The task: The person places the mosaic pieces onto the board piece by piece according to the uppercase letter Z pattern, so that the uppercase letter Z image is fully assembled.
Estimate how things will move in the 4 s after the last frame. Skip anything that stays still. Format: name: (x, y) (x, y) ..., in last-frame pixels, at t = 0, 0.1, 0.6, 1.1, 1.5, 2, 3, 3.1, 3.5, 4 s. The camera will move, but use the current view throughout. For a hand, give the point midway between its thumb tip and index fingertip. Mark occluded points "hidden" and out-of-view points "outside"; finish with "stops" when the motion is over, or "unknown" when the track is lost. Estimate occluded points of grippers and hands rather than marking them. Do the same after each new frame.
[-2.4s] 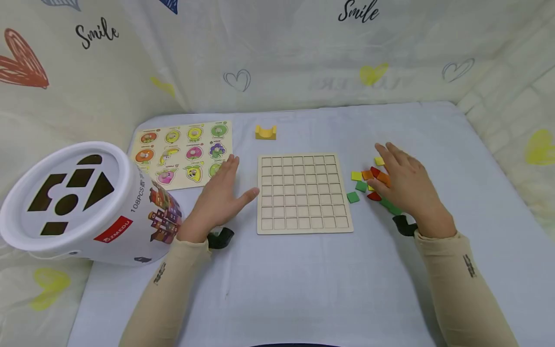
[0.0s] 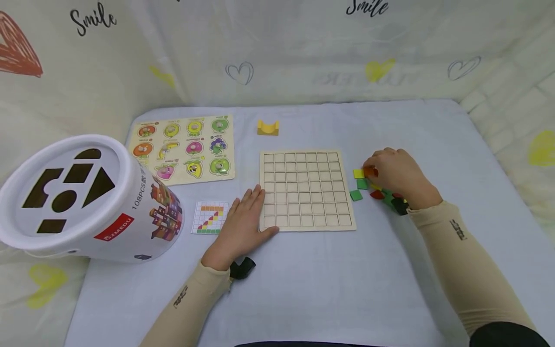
orange square tile: (369, 172) (366, 168) (314, 154) (281, 156) stops
orange square tile: hidden hidden hidden (389, 178) (389, 178) (389, 178) (384, 173) (383, 172) (381, 170) (335, 160)
right hand: (375, 173) (371, 170) (320, 159) (286, 157) (285, 158) (305, 158) (392, 179) (394, 179) (387, 173) (342, 163)

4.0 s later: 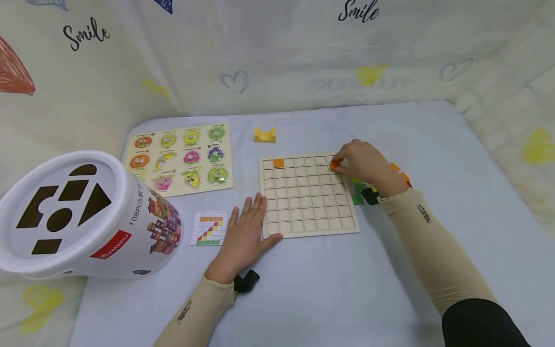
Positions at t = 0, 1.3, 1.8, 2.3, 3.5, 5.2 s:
orange square tile: (335, 166) (290, 162) stops
orange square tile: (395, 168) (395, 168) (395, 168) hidden (386, 168) (300, 161)
right hand: (342, 168) (297, 164) (329, 165) (376, 165) (394, 172) (307, 164)

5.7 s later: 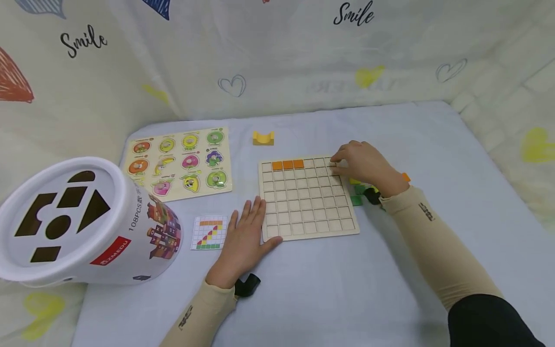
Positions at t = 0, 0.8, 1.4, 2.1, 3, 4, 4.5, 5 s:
orange square tile: (396, 187) (397, 187) (384, 183) (325, 163) (310, 162) stops
right hand: (341, 168) (404, 190) (392, 186) (331, 166) (315, 166) (391, 176) (412, 180) (406, 178)

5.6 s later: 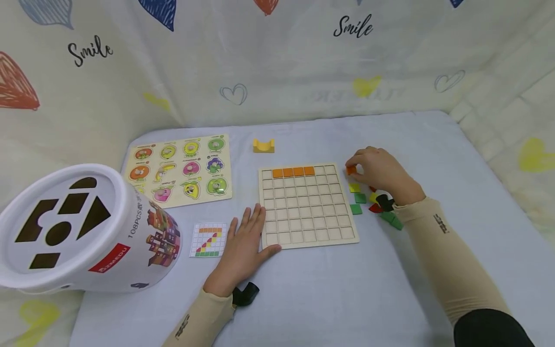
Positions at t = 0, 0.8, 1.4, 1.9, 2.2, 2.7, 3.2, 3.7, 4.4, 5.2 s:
orange square tile: (351, 170) (320, 169) stops
yellow square tile: (355, 187) (355, 187) (355, 187) (355, 187) (355, 187) (353, 186) (351, 185) (345, 179) (321, 177) (320, 177)
right hand: (358, 173) (326, 171) (326, 169) (356, 171) (368, 177) (360, 188) (359, 188) (352, 182) (328, 178) (355, 187)

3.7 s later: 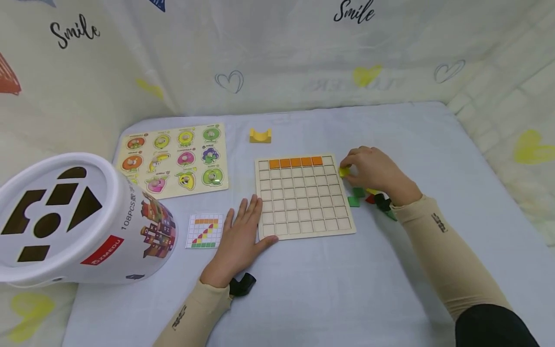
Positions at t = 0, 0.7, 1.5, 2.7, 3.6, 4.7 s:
yellow square tile: (344, 172) (319, 169) stops
right hand: (351, 175) (327, 170) (354, 180) (380, 195) (376, 205) (375, 210)

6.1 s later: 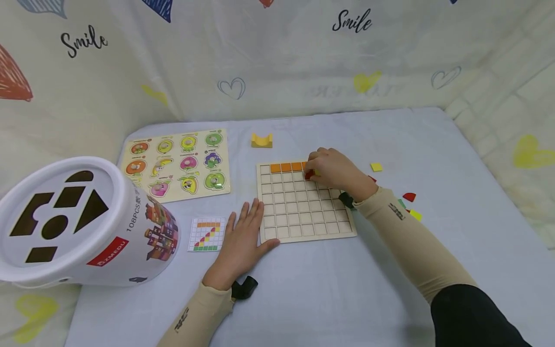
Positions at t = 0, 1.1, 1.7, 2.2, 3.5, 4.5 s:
yellow square tile: (376, 167) (376, 167) (363, 169) (325, 179) (310, 183) (310, 183)
right hand: (316, 179) (381, 170) (370, 173) (331, 181) (343, 178) (377, 183)

